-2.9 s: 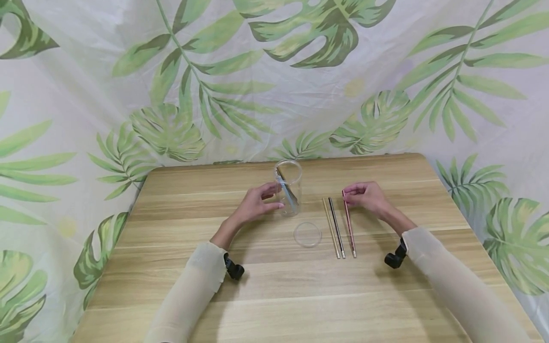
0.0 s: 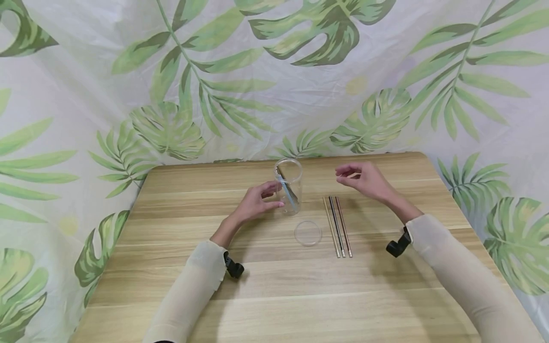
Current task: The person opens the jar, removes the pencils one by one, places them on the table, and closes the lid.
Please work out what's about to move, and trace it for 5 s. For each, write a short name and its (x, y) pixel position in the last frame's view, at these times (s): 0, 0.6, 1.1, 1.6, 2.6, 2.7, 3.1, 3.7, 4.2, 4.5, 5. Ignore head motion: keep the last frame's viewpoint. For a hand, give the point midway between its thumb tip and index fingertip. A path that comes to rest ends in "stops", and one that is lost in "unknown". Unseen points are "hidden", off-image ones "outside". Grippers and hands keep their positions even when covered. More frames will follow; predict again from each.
right hand: (325, 177) (308, 167) (288, 164) (277, 172) (272, 179) stops

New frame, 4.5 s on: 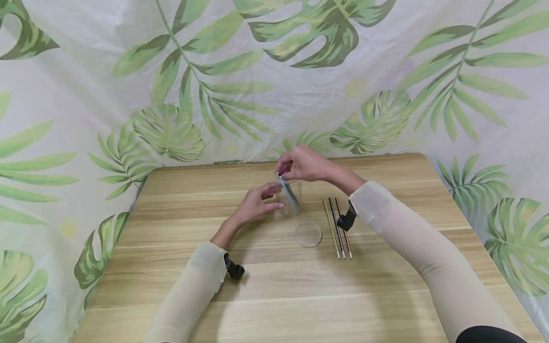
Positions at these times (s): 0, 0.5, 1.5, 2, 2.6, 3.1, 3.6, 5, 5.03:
black pencil: (289, 191) (289, 191) (290, 179) (294, 168) (301, 155) (308, 143) (327, 134) (357, 202) (357, 204)
right hand: (269, 177) (271, 176) (276, 162) (283, 150) (295, 131) (307, 117) (330, 105) (343, 175) (343, 177)

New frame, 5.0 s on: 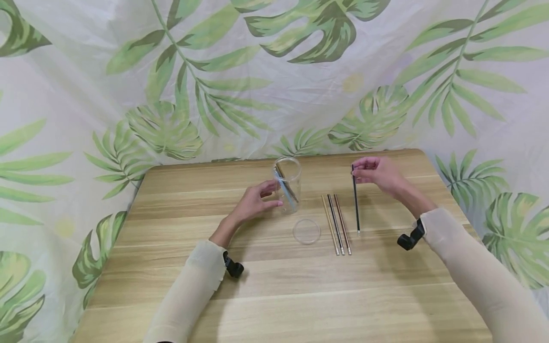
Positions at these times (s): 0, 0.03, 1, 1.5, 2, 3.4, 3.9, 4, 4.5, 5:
black pencil: (356, 199) (355, 201) (352, 222) (351, 224) stops
right hand: (341, 172) (341, 174) (337, 194) (334, 196) (332, 197) (331, 197) (332, 190) (331, 187) (319, 169) (303, 158)

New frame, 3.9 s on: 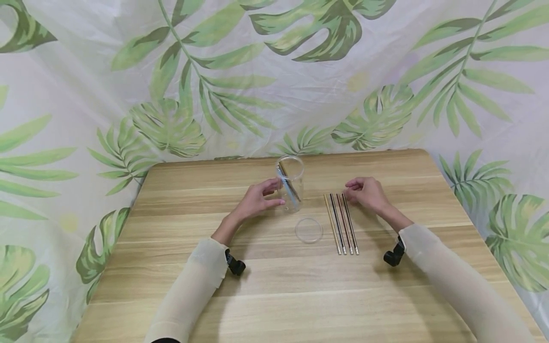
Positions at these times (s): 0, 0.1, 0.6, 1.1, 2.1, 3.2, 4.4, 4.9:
right hand: (335, 190) (334, 187) (323, 168) (306, 157) (279, 160) (270, 169) (271, 166) (272, 162)

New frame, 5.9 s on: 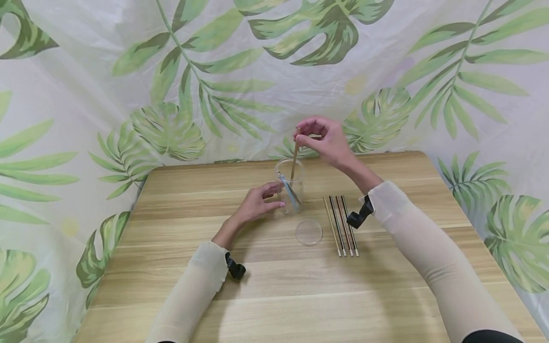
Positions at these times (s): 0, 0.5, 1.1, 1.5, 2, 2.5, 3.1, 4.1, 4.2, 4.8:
yellow pencil: (294, 159) (304, 148) (322, 134) (339, 133) (357, 155) (361, 180) (364, 203) (360, 221) stops
right hand: (286, 135) (304, 119) (329, 106) (346, 103) (356, 123) (351, 150) (351, 174) (344, 193) (343, 194) (339, 196)

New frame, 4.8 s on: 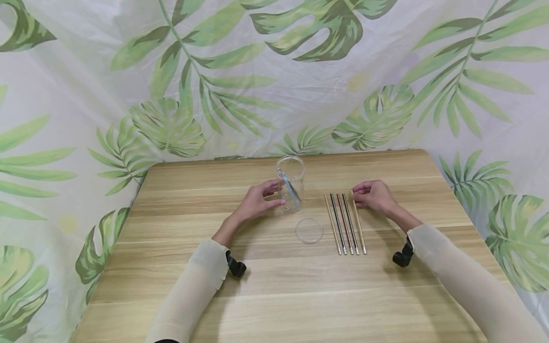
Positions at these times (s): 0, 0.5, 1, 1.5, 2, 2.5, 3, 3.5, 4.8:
right hand: (340, 194) (339, 196) (338, 196) (339, 196) (340, 187) (333, 172) (319, 162) (303, 158) (273, 173)

